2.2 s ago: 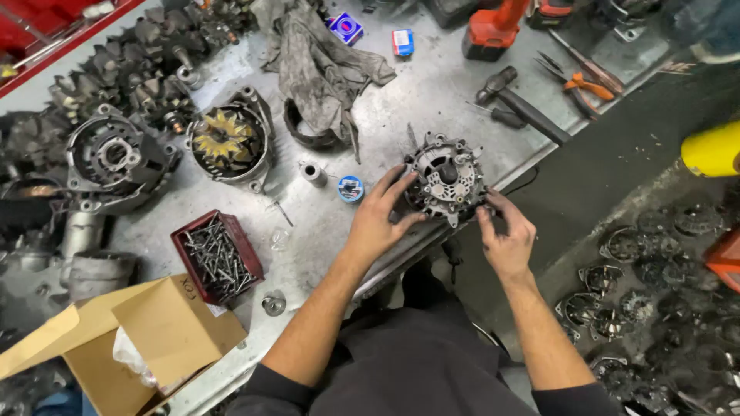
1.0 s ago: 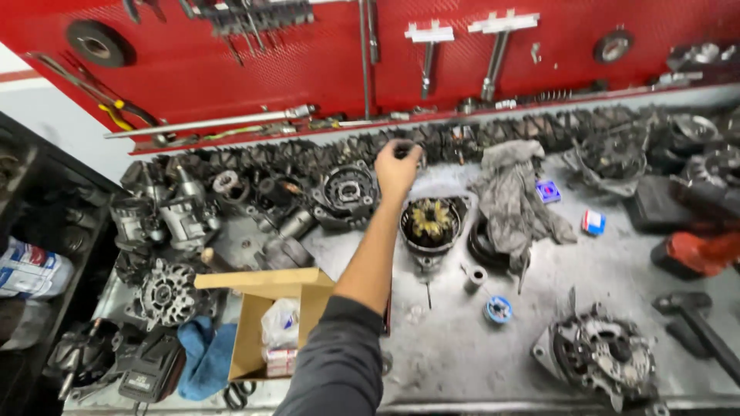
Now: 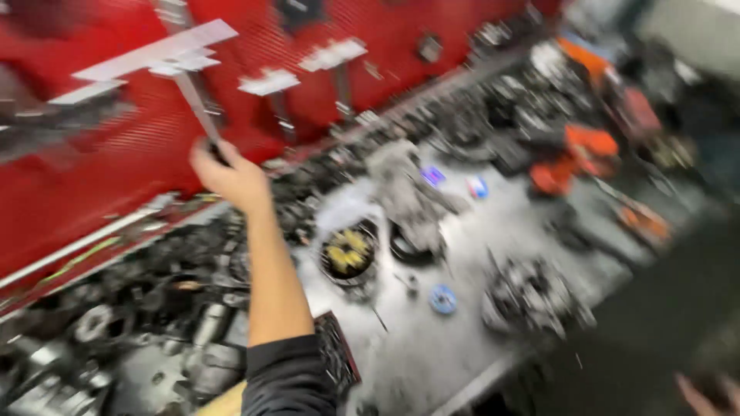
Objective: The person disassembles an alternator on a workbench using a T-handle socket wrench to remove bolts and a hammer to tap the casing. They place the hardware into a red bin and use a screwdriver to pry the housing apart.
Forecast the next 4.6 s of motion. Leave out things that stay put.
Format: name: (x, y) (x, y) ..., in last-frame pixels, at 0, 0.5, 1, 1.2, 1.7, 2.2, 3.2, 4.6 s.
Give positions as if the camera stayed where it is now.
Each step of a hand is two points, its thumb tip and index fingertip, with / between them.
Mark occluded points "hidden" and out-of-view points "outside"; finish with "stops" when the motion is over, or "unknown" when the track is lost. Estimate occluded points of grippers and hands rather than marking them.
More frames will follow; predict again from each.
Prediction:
silver alternator: (532, 297) (532, 297) (532, 297) (532, 297) (541, 317) (541, 317) (543, 310) (545, 310)
T-handle socket wrench: (194, 102) (630, 278) (605, 288) (602, 290) (651, 317) (638, 316) (642, 322) (636, 321)
left hand: (222, 142)/(204, 137) (589, 295)/(594, 279) (560, 317)/(566, 301) (555, 318)/(559, 296) (512, 369)/(503, 287) (535, 368)/(495, 300) (536, 363)/(501, 315) (527, 358)/(496, 298)
right hand: (692, 359)/(698, 343) (650, 305)/(636, 244) (582, 294)/(569, 286) (580, 298)/(572, 295) (603, 319)/(603, 307) (602, 321)/(604, 298) (608, 317)/(622, 304) (589, 314)/(605, 306)

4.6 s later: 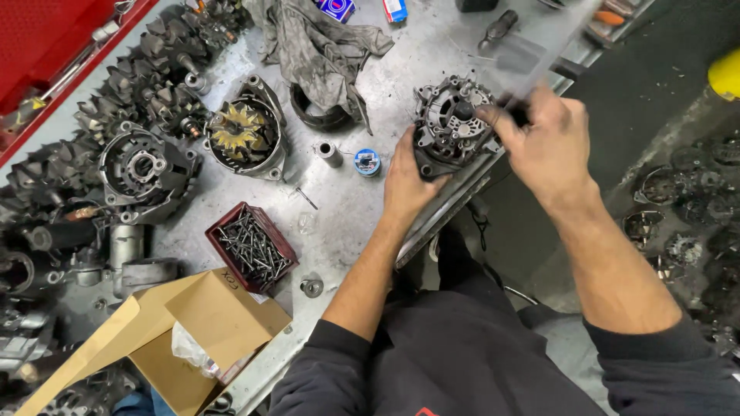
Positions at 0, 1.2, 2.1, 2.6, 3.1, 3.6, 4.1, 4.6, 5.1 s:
silver alternator: (453, 122) (461, 112) (450, 107) (451, 105) (452, 104) (456, 123) (457, 129) stops
T-handle socket wrench: (520, 102) (509, 78) (527, 86) (521, 78) (523, 79) (656, 61) (531, 135) (525, 144) (526, 143)
left hand: (447, 177)/(408, 124) (489, 134)/(468, 114) (494, 145)/(478, 122) (501, 142)/(480, 110) (493, 142)/(473, 118) (453, 157)/(424, 100) (462, 181)/(404, 123) (456, 182)/(406, 131) (456, 185)/(405, 130)
right hand: (486, 112)/(506, 97) (477, 119)/(482, 98) (479, 114)/(505, 94) (487, 106)/(492, 81) (472, 115)/(500, 84) (618, 42)/(629, 46) (517, 126)/(521, 138) (493, 157)/(509, 142) (494, 162)/(514, 147)

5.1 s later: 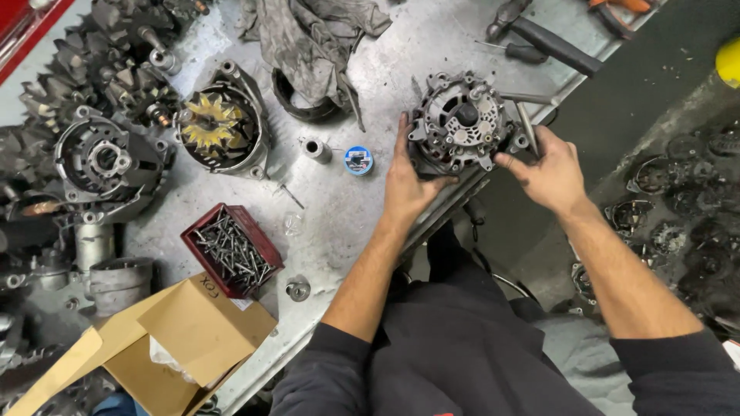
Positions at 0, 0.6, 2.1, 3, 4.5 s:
silver alternator: (461, 122) (463, 123) (463, 119) (454, 106) (457, 119)
T-handle socket wrench: (532, 139) (526, 142) (594, 106) (564, 76) (509, 98)
left hand: (456, 182)/(403, 122) (437, 183)/(448, 166) (494, 167)/(485, 119) (532, 139)/(508, 105) (455, 179)/(401, 107)
right hand: (498, 159)/(518, 142) (494, 163)/(513, 142) (687, 90)/(597, 110) (546, 93)/(546, 64) (599, 20)/outside

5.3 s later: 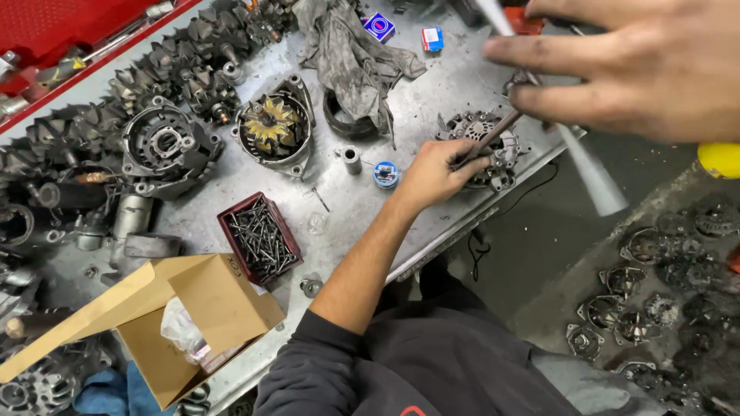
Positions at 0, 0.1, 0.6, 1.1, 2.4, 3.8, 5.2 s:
T-handle socket wrench: (509, 120) (510, 117) (496, 90) (515, 99) (501, 95) (480, 95) (495, 112)
left hand: (485, 166)/(483, 152) (480, 180)/(473, 139) (465, 172)/(462, 145) (459, 195)/(459, 122) (453, 195)/(451, 124) stops
right hand: (574, 112)/(526, 90) (578, 99)/(527, 77) (529, 35)/(540, 31) (523, 17)/(547, 31) (561, 43)/(520, 15) (569, 77)/(528, 60) (516, 75)/(496, 80)

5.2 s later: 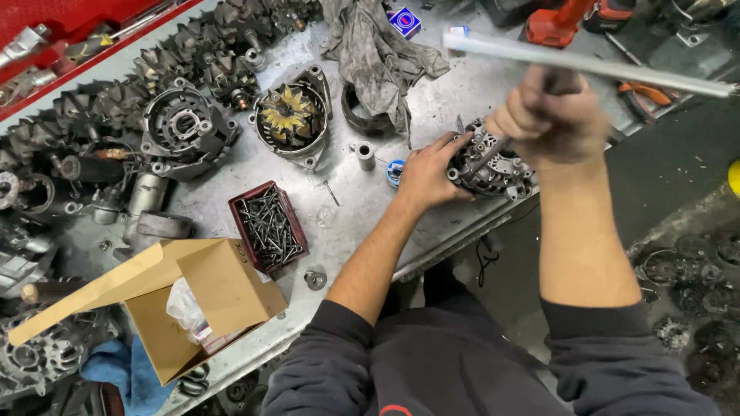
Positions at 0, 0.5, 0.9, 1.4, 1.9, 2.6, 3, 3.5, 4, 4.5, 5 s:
silver alternator: (491, 165) (485, 160) (497, 164) (505, 152) (505, 154) (511, 165) (513, 166) (503, 167) stops
T-handle socket wrench: (520, 121) (531, 125) (648, 149) (623, 152) (620, 128) (604, 135) (599, 155) (638, 162) (680, 211) (530, 263) (410, 231)
left hand: (469, 203)/(469, 131) (468, 201)/(472, 129) (454, 187)/(466, 132) (551, 197)/(547, 161) (535, 184)/(543, 162) (527, 199)/(536, 148) (487, 211)/(521, 135) (464, 201)/(479, 119) (466, 200)/(485, 127) (469, 191)/(473, 124) (458, 182)/(460, 130)
right hand: (547, 84)/(525, 88) (509, 83)/(536, 94) outside/(714, 140) (648, 101)/(624, 122) (579, 136)/(583, 122) (701, 140)/(577, 85) (617, 94)/(630, 95) (696, 183)/(678, 149) outside (457, 296)/(452, 285) (359, 285)/(355, 284)

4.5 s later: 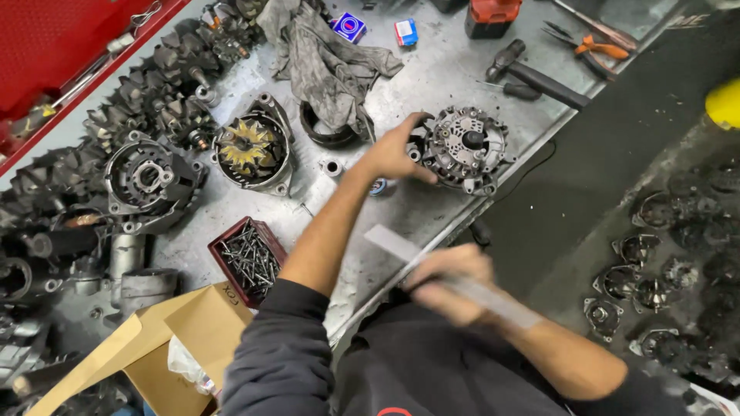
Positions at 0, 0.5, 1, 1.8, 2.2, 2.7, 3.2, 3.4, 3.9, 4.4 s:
T-handle socket wrench: (434, 275) (374, 234) (384, 236) stops
black-handled ball-peen hammer: (536, 80) (536, 80) (536, 80) (549, 238) (493, 238) (478, 264) (475, 260) (499, 236) (464, 274) (508, 231)
left hand: (429, 179)/(421, 111) (413, 175)/(405, 123) (418, 199)/(417, 116) (444, 203)/(427, 127) (447, 197)/(424, 126) (447, 198)/(425, 128) (450, 195)/(427, 128) stops
right hand: (424, 293)/(418, 282) (345, 291)/(341, 291) (519, 154)/(519, 137) (556, 262)/(576, 240) (502, 269)/(518, 262) (502, 284)/(519, 269) (494, 277)/(511, 266) (515, 267)/(536, 259) (495, 283)/(509, 271) (524, 263)/(541, 253)

